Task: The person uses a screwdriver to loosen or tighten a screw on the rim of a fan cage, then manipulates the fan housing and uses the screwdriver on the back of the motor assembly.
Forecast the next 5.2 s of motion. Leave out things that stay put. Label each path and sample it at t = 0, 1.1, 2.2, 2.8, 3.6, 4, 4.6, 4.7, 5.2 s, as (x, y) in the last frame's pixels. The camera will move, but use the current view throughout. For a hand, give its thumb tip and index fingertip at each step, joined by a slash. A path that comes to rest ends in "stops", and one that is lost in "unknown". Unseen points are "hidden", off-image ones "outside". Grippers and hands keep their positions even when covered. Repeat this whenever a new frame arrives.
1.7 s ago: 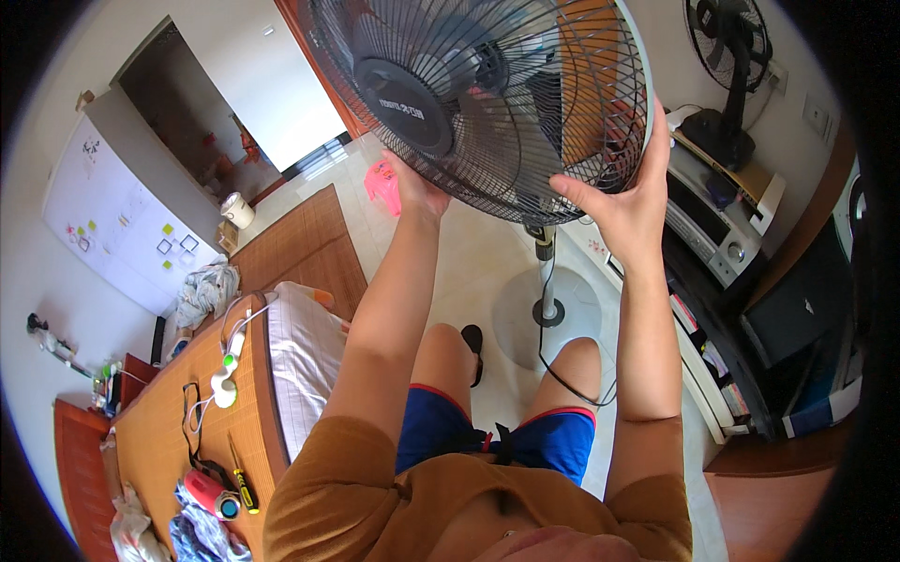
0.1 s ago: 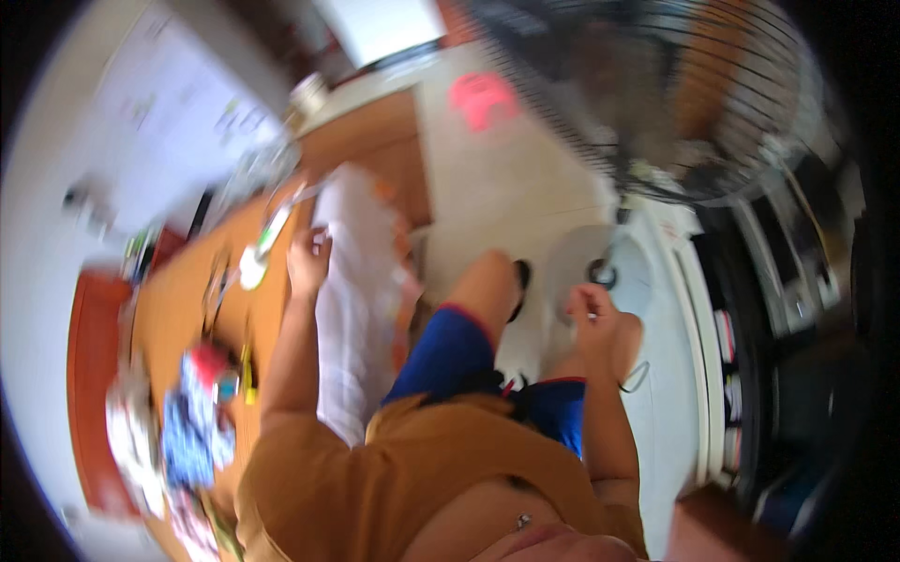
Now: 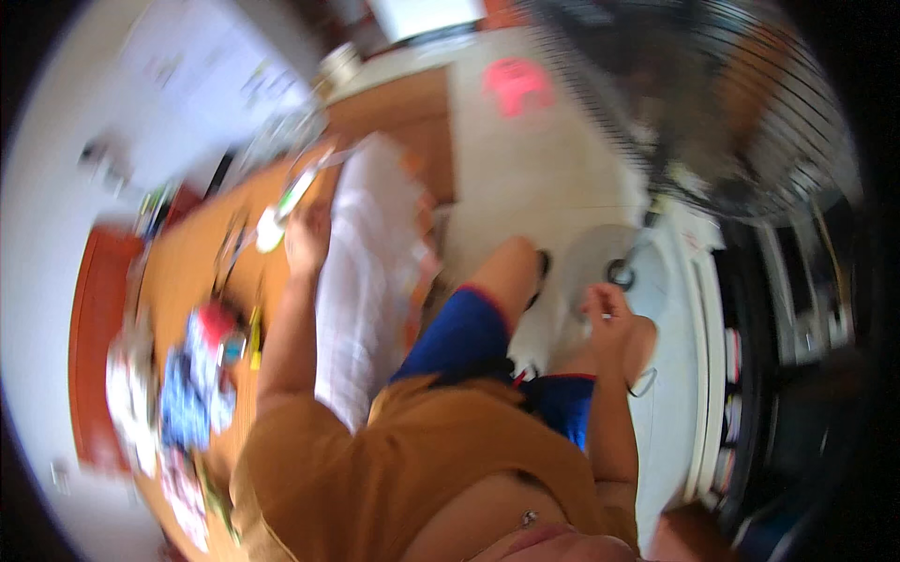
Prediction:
pedestal fan with black wire cage: (689, 105) (689, 105) (682, 51) (657, 36) (610, 16) (650, 51) (650, 51) (650, 51) (569, 4)
yellow and black screwdriver: (256, 332) (690, 334) (799, 172) (782, 144) (771, 279) (530, 330) (367, 331) (344, 331) (258, 326)
left hand: (327, 215)/(324, 208) (613, 316)/(623, 294) (685, 85)/(663, 54) (684, 84)/(664, 57) (652, 174)/(633, 129) (511, 315)/(523, 311) (258, 297)/(243, 301) (256, 293)/(239, 295) (546, 220)/(539, 181)
right hand: (597, 293)/(597, 289) (621, 346)/(649, 324) (761, 187)/(774, 163) (771, 154)/(784, 155) (735, 315)/(736, 303) (534, 361)/(549, 332) (627, 292)/(630, 281) (653, 259)/(663, 244) (635, 186)/(655, 155)

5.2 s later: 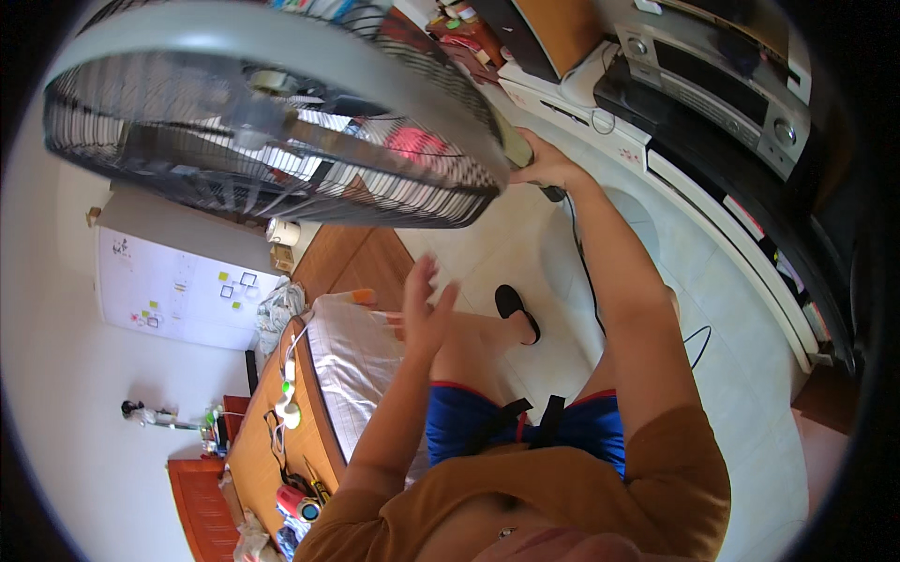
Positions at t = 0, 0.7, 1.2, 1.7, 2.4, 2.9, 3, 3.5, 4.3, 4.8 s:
pedestal fan with black wire cage: (309, 112) (260, 197) (238, 280) (245, 318) (247, 361) (239, 370) (241, 366) (243, 369) (272, 390) (269, 397)
left hand: (452, 283)/(426, 255) (472, 156)/(419, 140) (412, 244)/(387, 218) (351, 308)/(327, 266) (380, 386)/(320, 331) (362, 414)/(322, 369) (366, 415)/(325, 370) (366, 420)/(320, 378) (346, 415)/(309, 375) (341, 409)/(313, 373)
right hand: (516, 178)/(516, 130) (512, 213)/(522, 169) (481, 270)/(470, 214) (466, 308)/(454, 254) (479, 334)/(454, 284) (496, 347)/(469, 311) (494, 346)/(470, 311) (482, 354)/(461, 320) (476, 352)/(434, 325) (463, 358)/(425, 326)

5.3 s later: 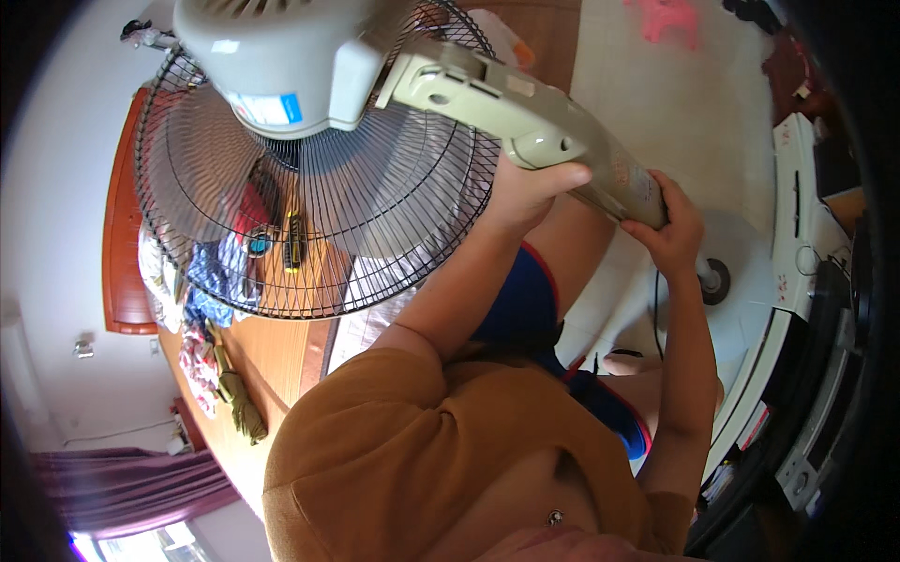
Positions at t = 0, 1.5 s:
left hand: (585, 171)/(559, 99) (757, 271)/(773, 213)

